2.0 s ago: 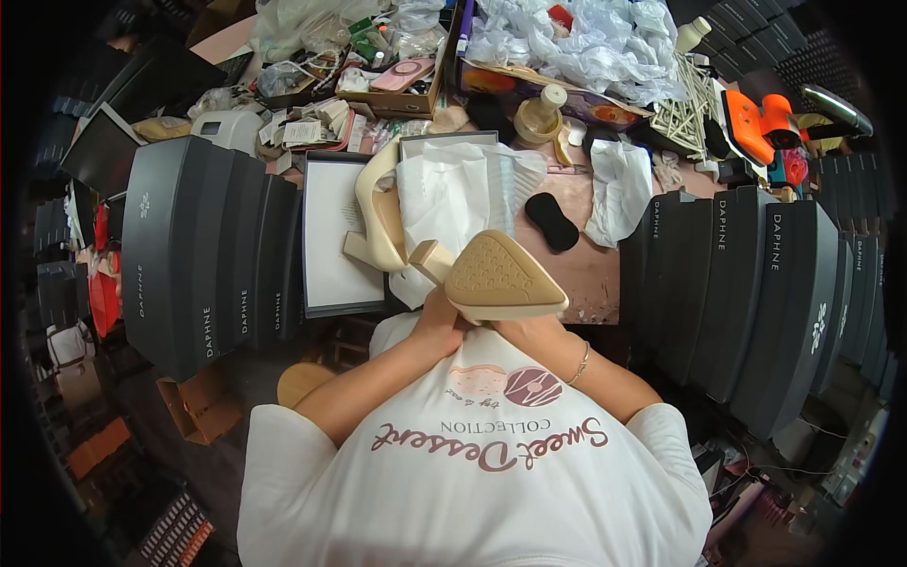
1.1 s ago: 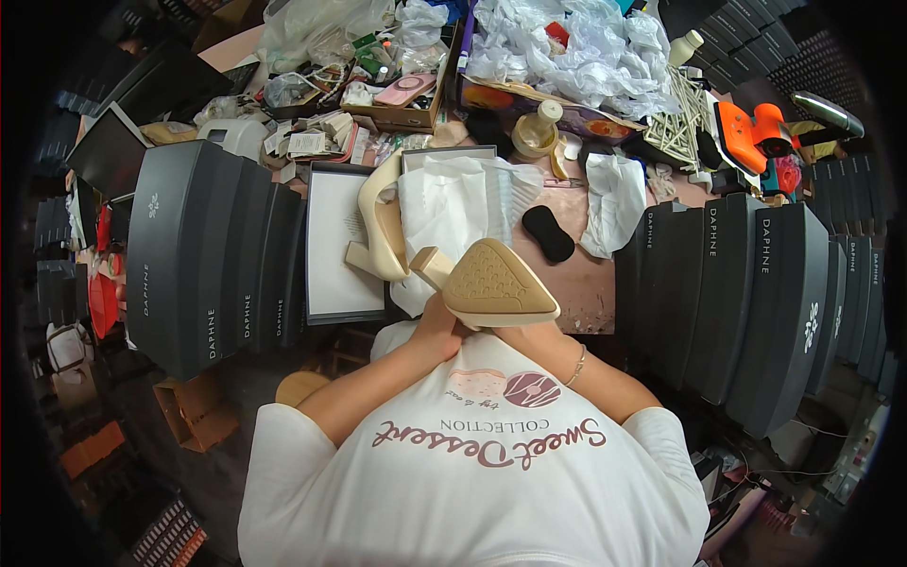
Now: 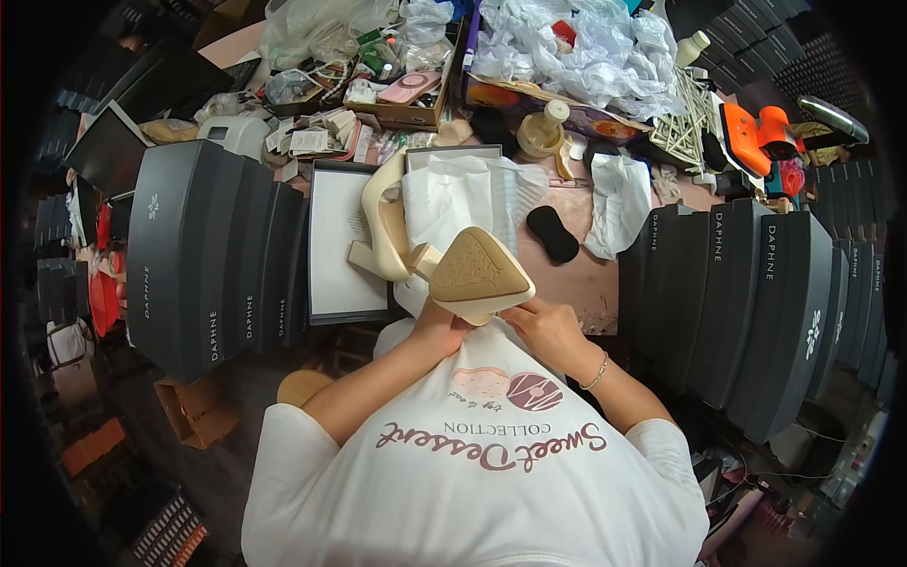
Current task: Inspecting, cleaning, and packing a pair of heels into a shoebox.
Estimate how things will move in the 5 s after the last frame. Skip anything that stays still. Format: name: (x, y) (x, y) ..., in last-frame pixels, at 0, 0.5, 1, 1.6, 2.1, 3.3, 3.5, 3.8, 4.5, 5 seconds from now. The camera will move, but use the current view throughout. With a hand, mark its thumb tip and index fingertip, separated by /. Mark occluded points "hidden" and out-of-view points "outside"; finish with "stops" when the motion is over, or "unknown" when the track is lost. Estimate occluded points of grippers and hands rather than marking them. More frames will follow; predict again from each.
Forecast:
cream high-heeled shoe: (473, 276) (492, 288) (426, 272) (369, 235) (580, 264) (541, 352) (535, 369) (544, 318) (590, 342) (620, 319)
white translucent shoe bag: (445, 198) (445, 198) (445, 198) (445, 198) (448, 235) (510, 281) (518, 320) (550, 311) (583, 348) (619, 322)
white translucent shoe bag: (619, 204) (619, 204) (619, 204) (619, 204) (619, 204) (619, 204) (619, 204) (619, 204) (619, 204) (620, 183)
left hand: (461, 275)/(470, 272) (468, 287)/(476, 283) (415, 263)/(433, 258) (399, 254)/(420, 240) (438, 167)/(438, 156) (455, 339)/(494, 321) (481, 374)/(523, 366) (493, 381)/(540, 380) (557, 313)/(579, 287) (602, 158)/(608, 156)
right hand: (516, 324)/(507, 315) (484, 313)/(487, 311) (495, 283)/(486, 273) (413, 284)/(392, 196) (570, 317)/(566, 271) (558, 334)/(533, 321) (549, 364)/(528, 332) (550, 332)/(544, 300) (569, 342)/(582, 321) (598, 320)/(609, 307)

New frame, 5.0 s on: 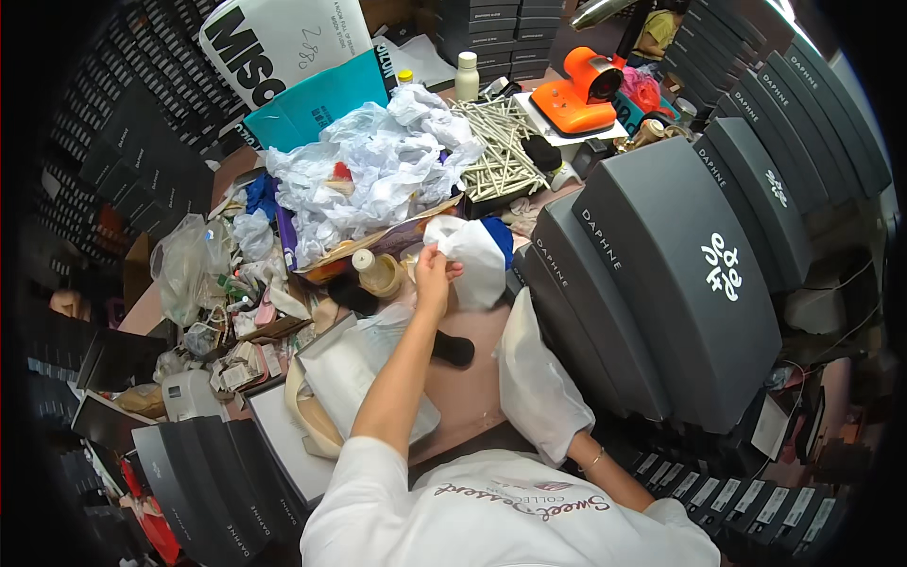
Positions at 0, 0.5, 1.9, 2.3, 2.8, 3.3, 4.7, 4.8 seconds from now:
cream high-heeled shoe: (539, 380) (474, 342) stops
cream high-heeled shoe: (310, 415) (310, 415) (368, 445) (361, 451) (368, 455) (375, 452) (369, 406) (376, 400)
white translucent shoe bag: (540, 383) (488, 343) stops
white translucent shoe bag: (469, 261) (259, 394) (339, 453) (339, 453) (339, 453) (339, 453) (187, 402) (185, 412)
left hand: (441, 253)/(446, 246) (238, 397)/(215, 391) (318, 459)/(333, 424) (314, 477)/(319, 431) (316, 479)/(323, 434) (326, 473)/(329, 431) (201, 422)/(192, 406) (202, 428)/(191, 413)
right hand: (530, 387)/(536, 368) (477, 440)/(470, 422) (385, 515)/(385, 491) (372, 502)/(381, 499) (387, 490)/(385, 483) (400, 500)/(385, 498) (396, 501)/(374, 440) (400, 498)/(381, 437)

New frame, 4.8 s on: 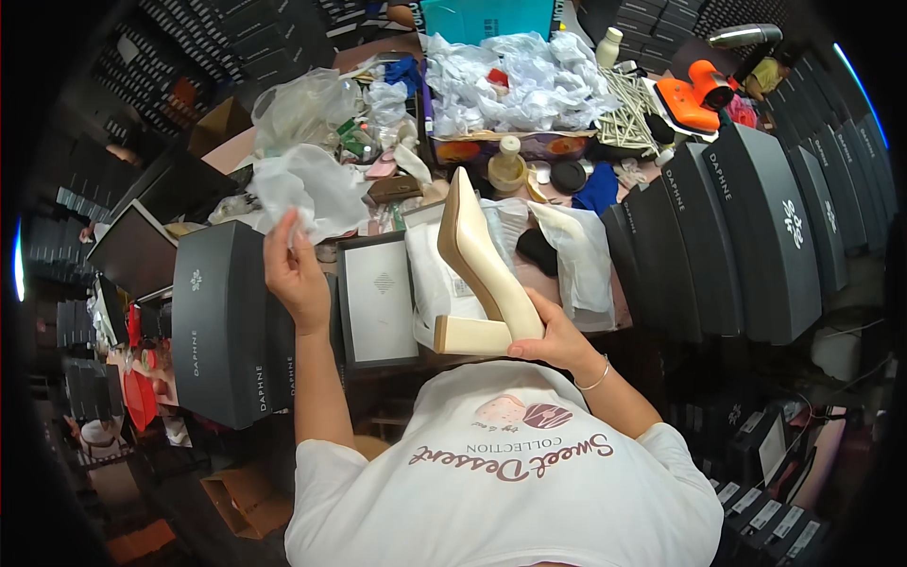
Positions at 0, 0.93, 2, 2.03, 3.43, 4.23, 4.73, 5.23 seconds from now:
cream high-heeled shoe: (482, 272) (447, 273) (439, 261) (441, 260) (554, 296) (546, 273) (563, 281) (543, 295)
white translucent shoe bag: (308, 193) hidden hidden hidden (561, 236) (571, 268) (593, 290) (568, 292)
left hand: (301, 230)/(294, 212) (429, 277)/(424, 262) (430, 277)/(421, 259) (438, 276)/(429, 259) (528, 324)/(541, 297) (502, 312)/(497, 265) (535, 344)/(553, 326) (519, 354)/(529, 346)
right hand: (507, 354)/(500, 291) (485, 361)/(472, 313) (486, 383)/(488, 305) (480, 377)/(487, 298) (562, 322)/(562, 278) (527, 340)/(545, 289) (533, 319)/(544, 299) (526, 337)/(525, 328)

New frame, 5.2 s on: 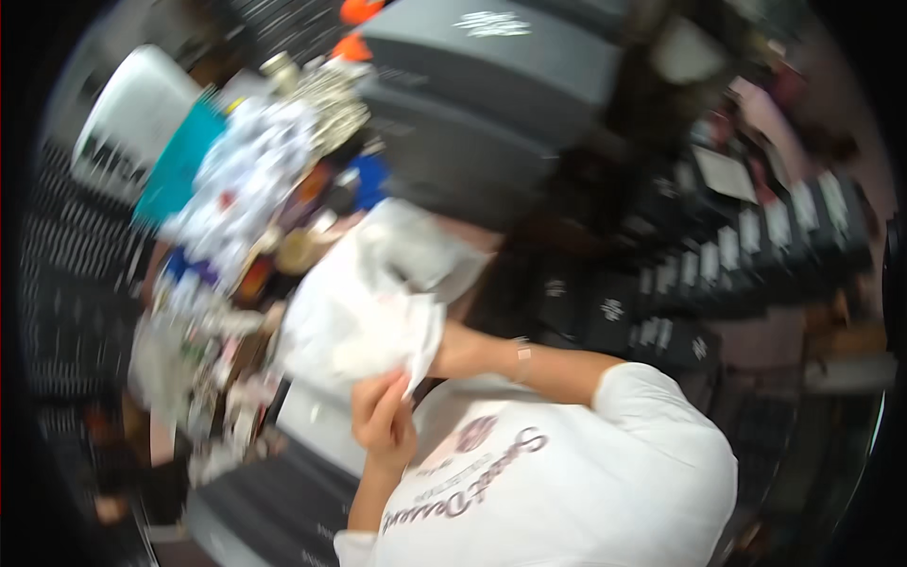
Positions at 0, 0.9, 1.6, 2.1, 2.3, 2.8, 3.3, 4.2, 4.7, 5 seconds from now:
cream high-heeled shoe: (399, 248) (399, 248) (399, 248) (399, 248) (399, 248) (399, 248) (398, 243) (362, 385) (348, 346) (347, 346)
cream high-heeled shoe: (376, 326) (375, 415) (311, 349) (344, 353) (342, 363) hidden hidden hidden hidden hidden
white translucent shoe bag: (432, 248) (432, 248) (432, 248) (432, 248) (432, 248) (432, 248) (406, 246) (364, 385) (351, 349) (349, 350)
white translucent shoe bag: (366, 319) (390, 403) (313, 356) (346, 364) (348, 372) hidden hidden hidden hidden hidden
white wrapping sheet: (276, 381) (276, 381) (276, 381) (276, 381) (276, 381) (300, 344) (330, 332) (218, 355) (218, 355) (224, 349)
left hand: (395, 392)/(396, 378) (334, 456)/(372, 436) (356, 413)/(301, 409) (369, 427)/(390, 420) (355, 424)/(365, 418) (371, 395)/(343, 383) (384, 360)/(345, 350) (334, 422)/(305, 390) (367, 333)/(355, 337) (369, 335)/(358, 336)
right hand: (397, 368)/(393, 360) (418, 478)/(399, 483) (390, 370)/(391, 377) (357, 367)/(364, 346) (374, 377)/(365, 354) (418, 320)/(393, 312) (424, 242)/(416, 237) (392, 375)/(359, 346) (382, 322)/(379, 310) (380, 333)/(382, 335)

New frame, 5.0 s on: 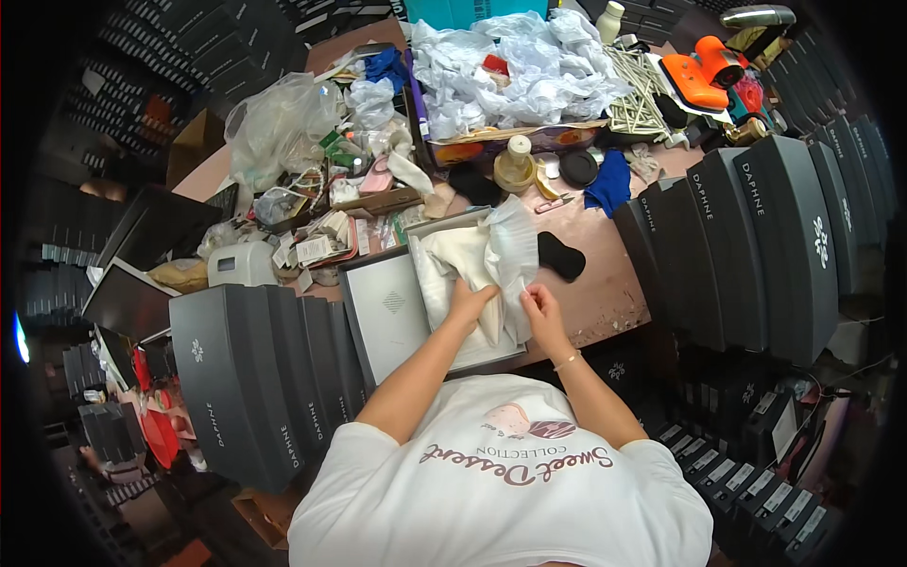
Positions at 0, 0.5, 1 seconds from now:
white wrapping sheet: (510, 262) (505, 276) (461, 302)
dark gray shoebox lid: (387, 315) (391, 319) (396, 294)
left hand: (497, 285)/(482, 273) (431, 344)/(426, 337) (415, 377)/(419, 377)
right hand: (517, 299)/(515, 300) (557, 299)/(561, 283) (467, 329)/(459, 289)

